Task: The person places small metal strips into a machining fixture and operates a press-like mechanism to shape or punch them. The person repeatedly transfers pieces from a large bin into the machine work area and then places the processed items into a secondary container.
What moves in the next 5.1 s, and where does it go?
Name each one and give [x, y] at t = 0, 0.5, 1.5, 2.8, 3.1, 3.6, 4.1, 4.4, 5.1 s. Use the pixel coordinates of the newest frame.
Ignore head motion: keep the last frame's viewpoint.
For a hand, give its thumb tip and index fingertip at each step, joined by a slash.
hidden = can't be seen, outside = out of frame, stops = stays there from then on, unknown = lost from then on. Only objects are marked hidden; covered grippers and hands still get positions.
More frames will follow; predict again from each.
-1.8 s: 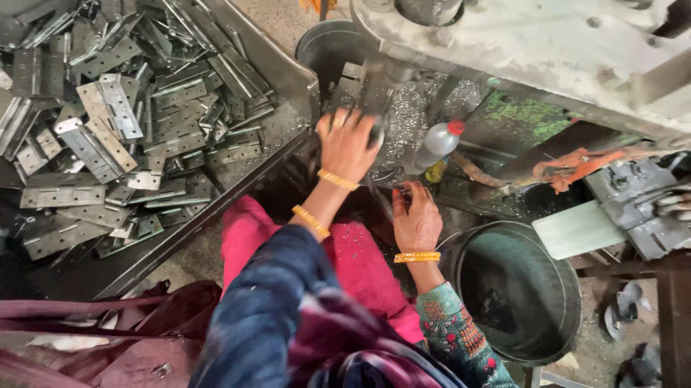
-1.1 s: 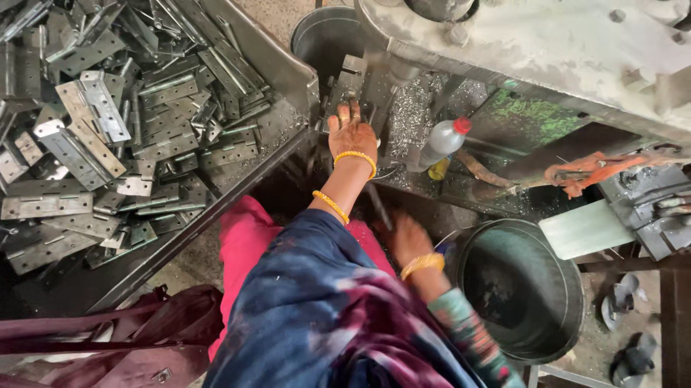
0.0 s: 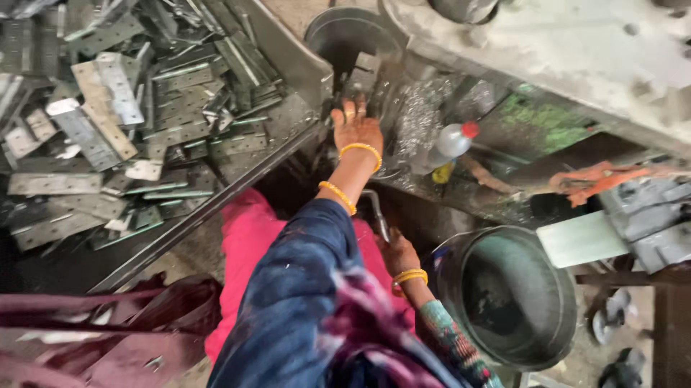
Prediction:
bent metal lever handle: [380, 219] [385, 220] [383, 211] [390, 203] [387, 205] [388, 208] [386, 220] [387, 207] [389, 213]
steel hinge: hidden hidden [371, 126] [386, 94] [390, 91] [389, 100] [391, 99] [391, 87] [391, 90]
left hand: [374, 132]/[369, 124] [371, 124]/[369, 106] [372, 127]/[370, 131] [375, 145]/[369, 134] [376, 142]/[371, 134] [382, 143]/[382, 129] [382, 145]/[375, 133] [379, 134]/[379, 123] [381, 129]/[375, 123]
right hand: [379, 235]/[393, 236] [388, 241]/[400, 230] [382, 228]/[397, 221] [390, 222]/[404, 222] [391, 221]/[402, 218] [395, 222]/[406, 216] [394, 248]/[403, 232] [397, 224]/[405, 215] [389, 231]/[401, 226]

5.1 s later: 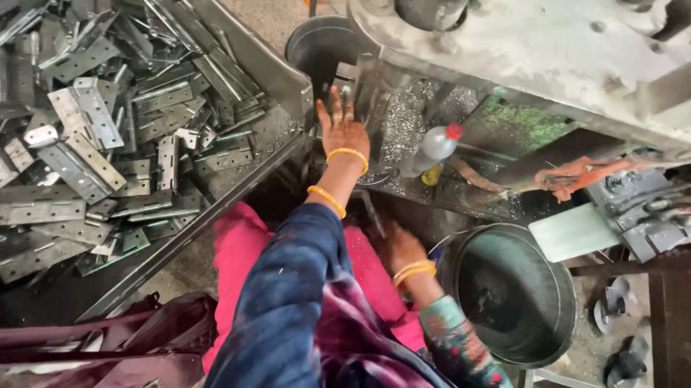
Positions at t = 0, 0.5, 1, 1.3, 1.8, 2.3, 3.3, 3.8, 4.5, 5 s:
bent metal lever handle: [374, 214] [379, 216] [397, 182] [388, 191] [372, 221] [371, 215] [371, 210] [364, 219] [369, 187] [372, 212]
steel hinge: [365, 92] [374, 97] [379, 80] [346, 122] [361, 109] [360, 99] [360, 95] hidden hidden hidden
narrow-looking steel hinge: [167, 164] [167, 164] [167, 164] [167, 164] [167, 164] [167, 164] [167, 164] [167, 164] [339, 142] [361, 129]
left hand: [358, 131]/[352, 125] [370, 129]/[362, 123] [381, 118]/[381, 109] [352, 145]/[351, 139] [350, 145]/[345, 135] [351, 137]/[346, 131] [353, 129]/[348, 123] [268, 146]/[256, 129] [334, 156]/[325, 127] [353, 163]/[350, 148]
right hand: [375, 232]/[386, 226] [382, 232]/[395, 219] [396, 181]/[404, 171] [385, 195]/[397, 183] [372, 241]/[384, 236] [371, 231]/[383, 229] [370, 231]/[384, 227] [368, 241]/[387, 222] [362, 199]/[383, 170] [373, 230]/[386, 221]

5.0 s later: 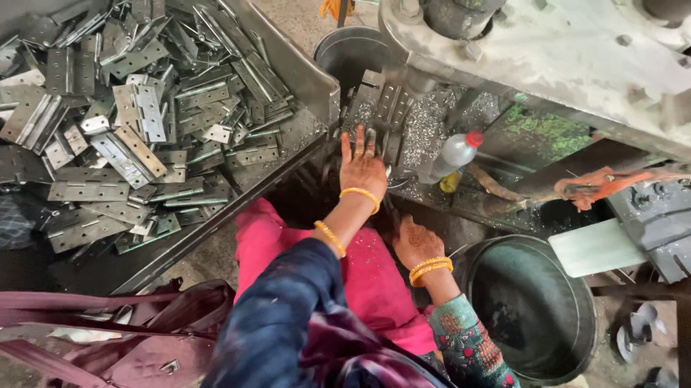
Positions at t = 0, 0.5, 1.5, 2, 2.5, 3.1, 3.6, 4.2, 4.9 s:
bent metal lever handle: [393, 214] [389, 231] [392, 215] [392, 213] [397, 212] [392, 224] [392, 232] [394, 222] [413, 194]
narrow-looking steel hinge: [385, 135] [386, 111] [387, 104] [386, 106] [389, 101] [390, 96] [391, 95] [392, 99] [386, 132]
left hand: [377, 167]/[374, 152] [376, 146]/[371, 133] [375, 145]/[373, 129] [378, 146]/[375, 136] [381, 144]/[377, 136] [379, 143]/[376, 138] [387, 128]/[379, 111] [382, 128]/[378, 106] [378, 146]/[375, 145]
right hand: [394, 232]/[407, 224] [387, 247]/[402, 244] [387, 230]/[405, 218] [395, 234]/[409, 223] [400, 230]/[410, 227] [395, 237]/[407, 233] [394, 251]/[407, 241] [394, 235]/[413, 222] [408, 195]/[426, 178]

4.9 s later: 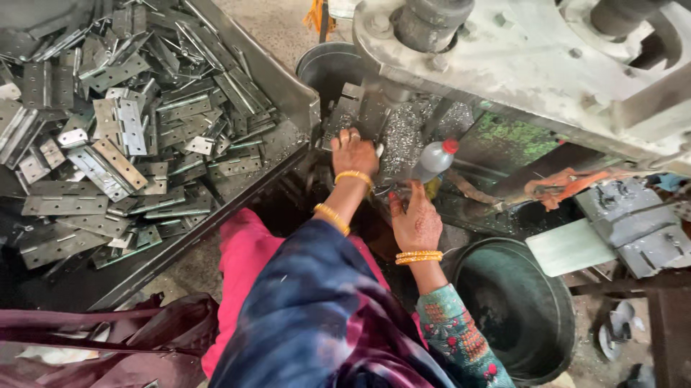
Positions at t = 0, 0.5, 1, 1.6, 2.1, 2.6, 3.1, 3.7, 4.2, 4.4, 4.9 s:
bent metal lever handle: [397, 194] [376, 228] [377, 226] [378, 227] [377, 225] [387, 176] [372, 212] [374, 220] [377, 222] [377, 216] [379, 207]
narrow-looking steel hinge: [373, 135] [369, 117] [373, 112] [376, 107] [369, 101] hidden hidden hidden hidden hidden hidden
blue and tan steel hinge: [108, 168] [108, 168] [108, 168] [108, 168] [108, 168] [88, 162] [344, 139] [370, 117] [373, 109] [369, 109] [376, 98]
left hand: [365, 148]/[362, 147] [359, 144]/[350, 131] [366, 148]/[360, 141] [366, 138]/[362, 125] [362, 129]/[357, 121] [125, 153]/[90, 142] [340, 152]/[344, 143] [363, 150]/[359, 140] [364, 141]/[361, 124] [362, 142]/[362, 122] [366, 137]/[362, 127]
right hand: [393, 195]/[410, 179] [374, 243]/[389, 238] [381, 242]/[386, 240] [376, 245]/[391, 241] [384, 245]/[390, 240] [388, 175]/[405, 160] [381, 220]/[397, 206] [372, 234]/[388, 224] [373, 231]/[389, 221] [371, 229]/[389, 217] [377, 230]/[396, 224]

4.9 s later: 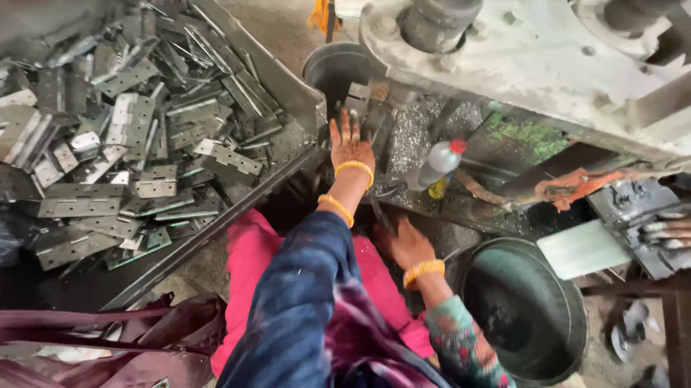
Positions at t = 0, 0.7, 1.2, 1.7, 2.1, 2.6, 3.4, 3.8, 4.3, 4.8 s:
bent metal lever handle: [381, 214] [377, 237] [394, 200] [399, 199] [377, 226] [380, 230] [377, 219] [376, 223] [382, 232] [379, 212]
blue and tan steel hinge: [374, 108] [374, 104] [349, 166] [371, 134] [371, 124] [372, 117] [371, 118] [369, 119] hidden hidden
grey steel hinge: [230, 162] [230, 162] [230, 162] [230, 162] [230, 162] [230, 162] [230, 162] [230, 162] [230, 162] [218, 143]
left hand: [365, 146]/[361, 136] [371, 128]/[364, 111] [358, 192]/[359, 172] [370, 158]/[371, 150] [365, 153]/[358, 143] [361, 157]/[354, 148] [359, 150]/[354, 140] [363, 148]/[357, 136] [323, 158]/[324, 152] [237, 151]/[241, 147]
right hand: [380, 238]/[398, 231] [379, 255]/[393, 243] [388, 204]/[411, 184] [396, 206]/[411, 191] [378, 235]/[397, 226] [375, 246]/[390, 235] [375, 244]/[390, 230] [375, 244]/[390, 236] [379, 252]/[395, 235] [381, 225]/[390, 212]

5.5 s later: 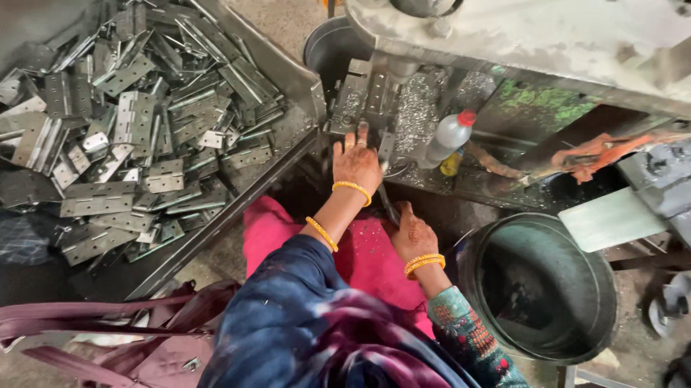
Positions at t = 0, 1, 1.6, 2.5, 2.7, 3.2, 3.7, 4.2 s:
bent metal lever handle: [388, 205] [386, 209] [384, 221] [387, 215] [389, 221] [387, 223] [401, 185] [395, 178]
grey steel hinge: [380, 145] [367, 134] [372, 113] [376, 100] [378, 99] [379, 94] [379, 130] [361, 139]
left hand: [380, 163]/[371, 152] [379, 154]/[371, 134] [371, 149]/[363, 139] [367, 134]/[365, 115] [366, 132]/[367, 117] [370, 128]/[367, 116] [375, 140]/[373, 131] [363, 155]/[358, 149]
right hand: [384, 222]/[398, 205] [383, 224]/[396, 208] [381, 235]/[397, 224] [387, 234]/[402, 226] [385, 239]/[399, 232] [385, 244]/[401, 230] [397, 189]/[411, 173] [391, 194]/[406, 179]

